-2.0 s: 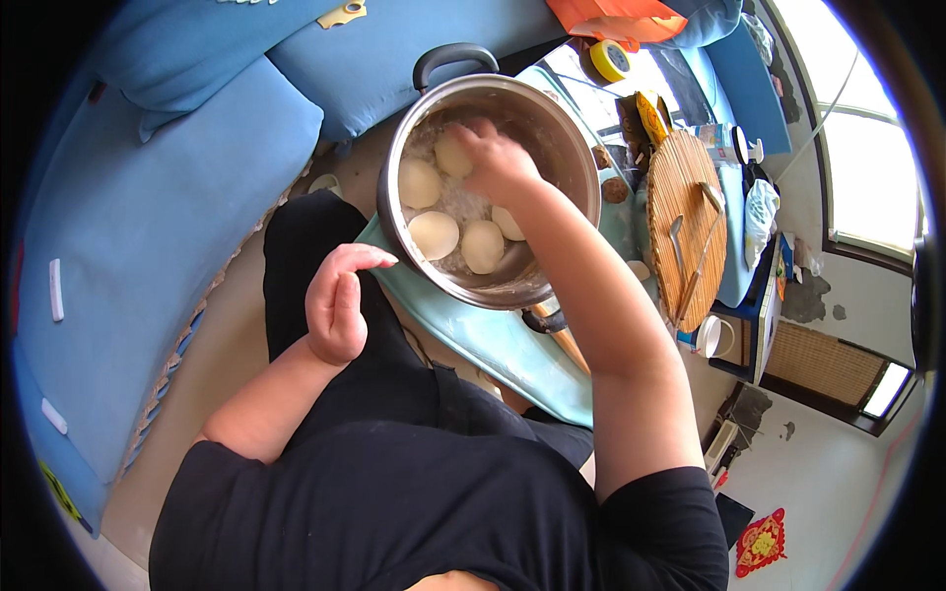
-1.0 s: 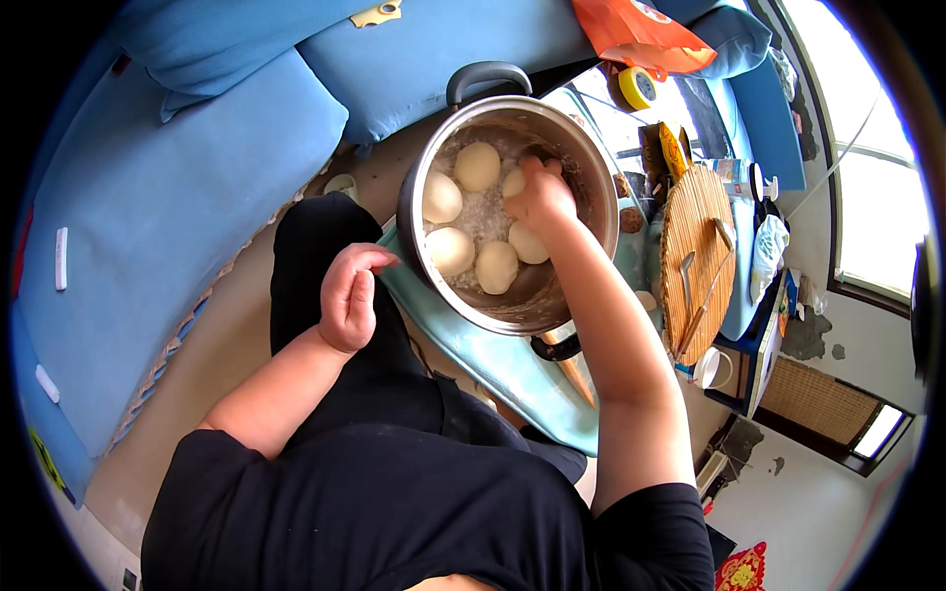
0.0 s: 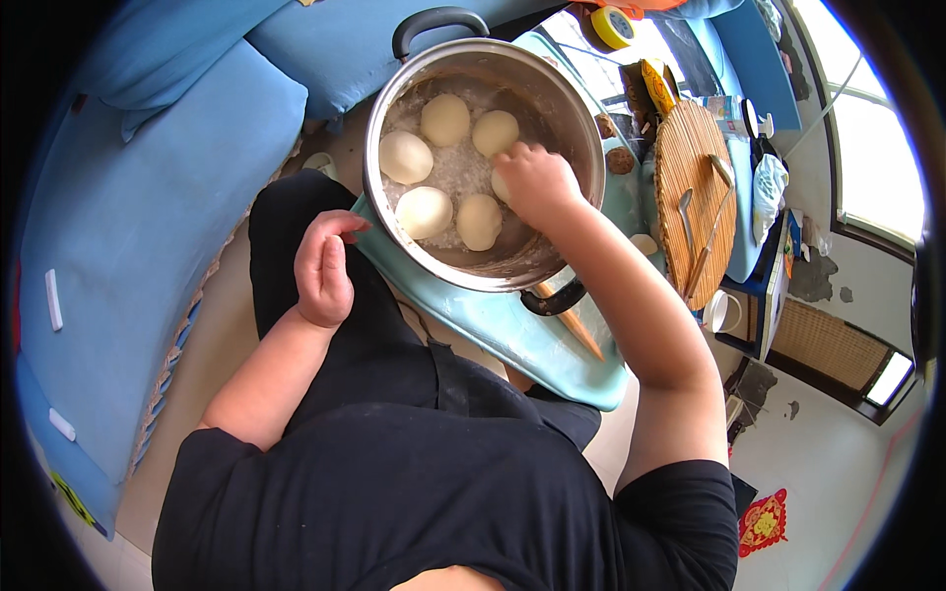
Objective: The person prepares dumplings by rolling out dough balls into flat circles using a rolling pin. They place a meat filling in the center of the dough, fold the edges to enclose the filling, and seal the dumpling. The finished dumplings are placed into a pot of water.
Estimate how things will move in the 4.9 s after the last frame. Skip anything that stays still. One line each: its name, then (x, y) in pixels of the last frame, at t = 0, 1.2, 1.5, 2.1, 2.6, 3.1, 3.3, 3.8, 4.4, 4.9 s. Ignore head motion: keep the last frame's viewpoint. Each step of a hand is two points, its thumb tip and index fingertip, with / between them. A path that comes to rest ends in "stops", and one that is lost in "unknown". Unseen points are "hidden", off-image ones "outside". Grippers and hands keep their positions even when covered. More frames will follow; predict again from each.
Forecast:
wooden rolling pin: (571, 322) (571, 322) (571, 322) (571, 322) (611, 338) (595, 328) (606, 330) (640, 339) (669, 371) (687, 386)
piece of white dough: hidden (643, 249) (643, 249) (601, 262) (608, 321) (552, 299) (545, 298) (548, 296) (557, 299) (557, 321)
right hand: (517, 189)/(501, 169) (475, 188)/(483, 164) (610, 249)/(622, 250) (582, 262)/(597, 251) (579, 317)/(596, 308) (550, 302)/(569, 287) (556, 297)/(566, 282) (574, 314)/(594, 306) (573, 322)/(588, 313) (539, 316)/(546, 308)

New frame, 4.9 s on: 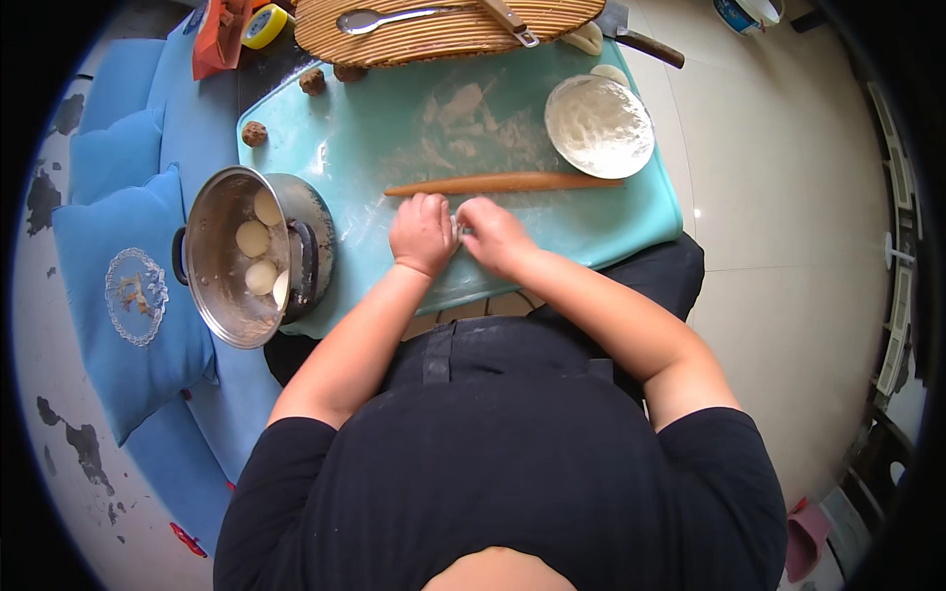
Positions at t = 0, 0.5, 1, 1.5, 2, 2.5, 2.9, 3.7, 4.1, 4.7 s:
piece of white dough: (451, 229) (436, 240) (431, 240) (421, 233) (419, 217) (426, 225) (421, 240) (414, 239) (417, 225) (416, 228)
left hand: (447, 198)/(440, 204) (423, 200)/(427, 198) (410, 193)/(417, 191) (402, 189)/(408, 191) (403, 185)/(411, 187) (418, 193)/(417, 189) (414, 203)/(410, 201) (398, 201)/(408, 201) (405, 191)/(404, 188) (400, 198)/(404, 194)
right hand: (462, 230)/(462, 217) (443, 244)/(438, 234) (438, 236)/(434, 224) (432, 231)/(430, 223) (426, 225)/(431, 212) (430, 233)/(435, 220) (436, 236)/(439, 224) (424, 238)/(421, 228) (427, 240)/(430, 221) (421, 240)/(423, 225)

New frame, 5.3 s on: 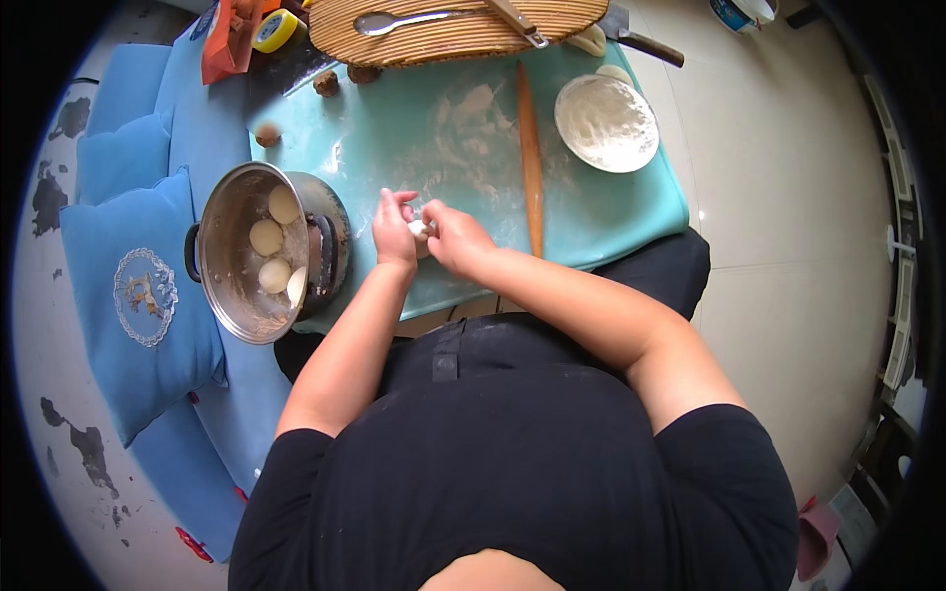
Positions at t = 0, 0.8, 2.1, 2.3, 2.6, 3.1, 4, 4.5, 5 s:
wooden rolling pin: (531, 160) (532, 164) (554, 150) (554, 150) (554, 150) (549, 153) (527, 140) (522, 134) (517, 132)
piece of white dough: (420, 232) hidden (430, 283) (412, 277) (401, 261) (426, 215) (447, 211) (457, 209) (440, 195)
left hand: (400, 196)/(411, 195) (435, 193)/(417, 167) (426, 289)/(408, 269) (413, 286)/(400, 266) (404, 265)/(397, 248) (431, 230)/(422, 205) (503, 212)/(485, 164) (454, 207)/(431, 188) (449, 213)/(432, 177)
right hand: (429, 238)/(426, 222) (507, 174)/(514, 144) (449, 123)/(460, 90) (425, 234)/(404, 198) (459, 180)/(452, 141) (499, 185)/(487, 164) (523, 179)/(505, 152) (525, 172)/(506, 153) (525, 165)/(510, 136)

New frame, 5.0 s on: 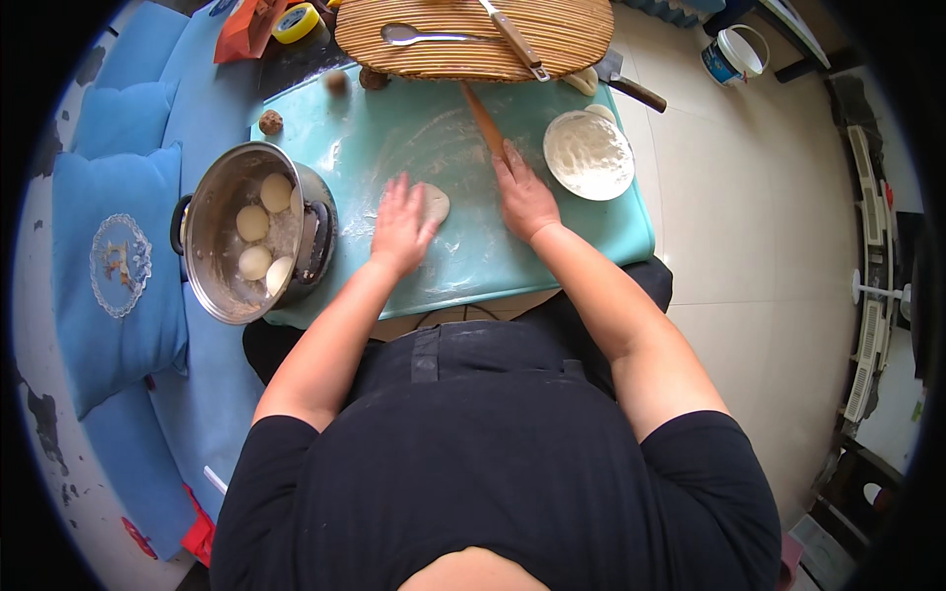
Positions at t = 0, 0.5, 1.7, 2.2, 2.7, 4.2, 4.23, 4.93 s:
wooden rolling pin: (503, 157) (458, 219) (459, 213) (473, 190) (458, 239) (479, 182) (479, 176) (458, 233)
piece of white dough: (426, 207) (442, 239) (442, 239) (452, 246) (449, 250) (458, 241) stops
left hand: (432, 225)/(420, 188) (421, 216)/(404, 179) (428, 179)/(409, 151) (429, 250)/(439, 225) (409, 220)/(403, 195) (440, 261)/(456, 242) (438, 261)/(455, 242) (407, 225)/(399, 200)
right hand: (507, 187)/(497, 159) (489, 238)/(475, 215) (481, 198)/(496, 165) (500, 213)/(510, 203) (481, 235)/(479, 207) (494, 201)/(501, 185) (497, 199)/(504, 185) (478, 224)/(477, 192)

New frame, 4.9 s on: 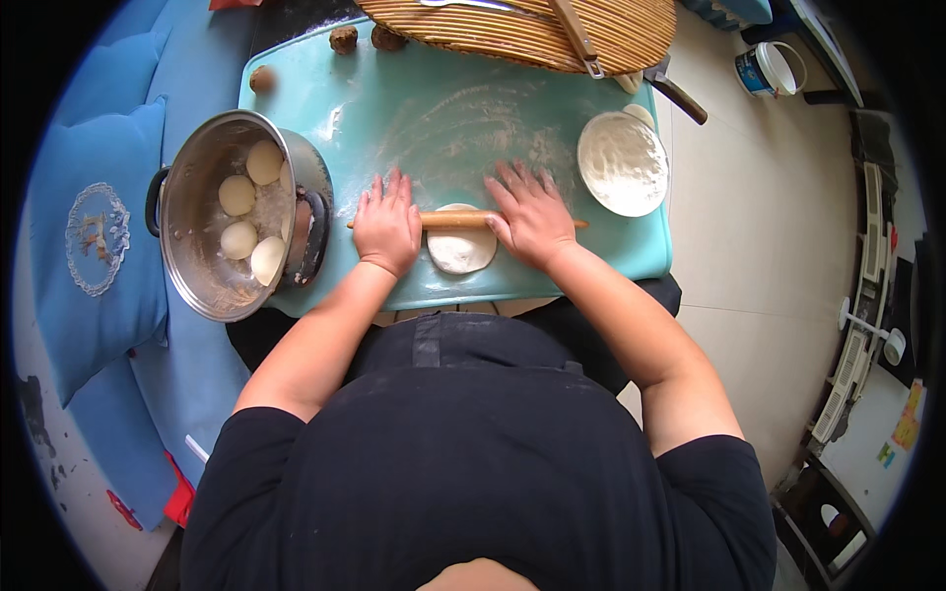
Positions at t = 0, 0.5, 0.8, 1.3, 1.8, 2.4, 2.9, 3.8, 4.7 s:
wooden rolling pin: (466, 220) (461, 191) (475, 178) (471, 232) (472, 205) (460, 198) (483, 203) (473, 188) (487, 224)
piece of white dough: (461, 239) (461, 239) (464, 216) (459, 239) stops
left hand: (411, 206)/(403, 177) (418, 168)/(391, 140) (452, 248)/(463, 215) (431, 204)/(422, 172) (427, 185)/(426, 154) (451, 194)/(423, 163) (435, 219)/(439, 179) (428, 155)/(425, 126) (411, 207)/(409, 173)
right hand: (490, 215)/(493, 178) (499, 173)/(508, 146) (502, 193)/(512, 177) (503, 236)/(509, 217) (503, 199)/(507, 165) (512, 200)/(514, 181) (516, 219)/(526, 202) (503, 181)/(511, 146) (503, 226)/(511, 210)

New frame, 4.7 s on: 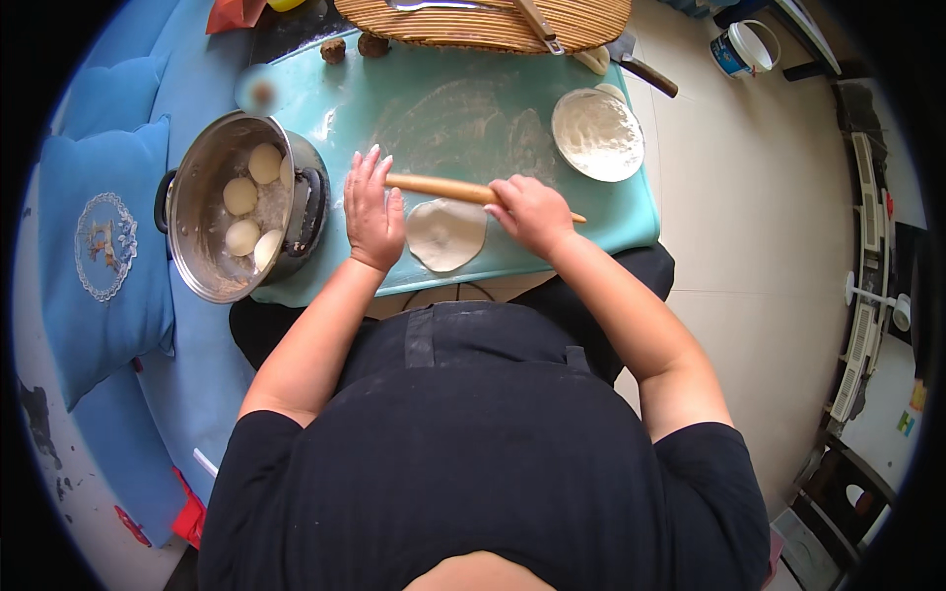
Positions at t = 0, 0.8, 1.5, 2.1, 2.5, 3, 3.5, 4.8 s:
wooden rolling pin: (469, 192) (444, 182) (466, 171) (462, 162) (476, 142) (447, 160) stops
piece of white dough: (446, 233) (446, 233) (446, 233) (446, 233) (454, 211) (443, 208) (285, 277) (198, 210)
left hand: (402, 195)/(398, 163) (403, 158)/(394, 137) (411, 200)/(395, 171) (412, 173)/(389, 146) (434, 202)/(418, 195) (479, 246)/(487, 225) (324, 205)/(359, 168) (222, 210)/(239, 173)
right hand: (491, 209)/(497, 193) (471, 165)/(484, 134) (495, 191)/(497, 172) (476, 175)/(483, 157) (499, 175)/(509, 153) (489, 178)/(470, 179) (369, 321)/(343, 248) (329, 69)/(316, 55)

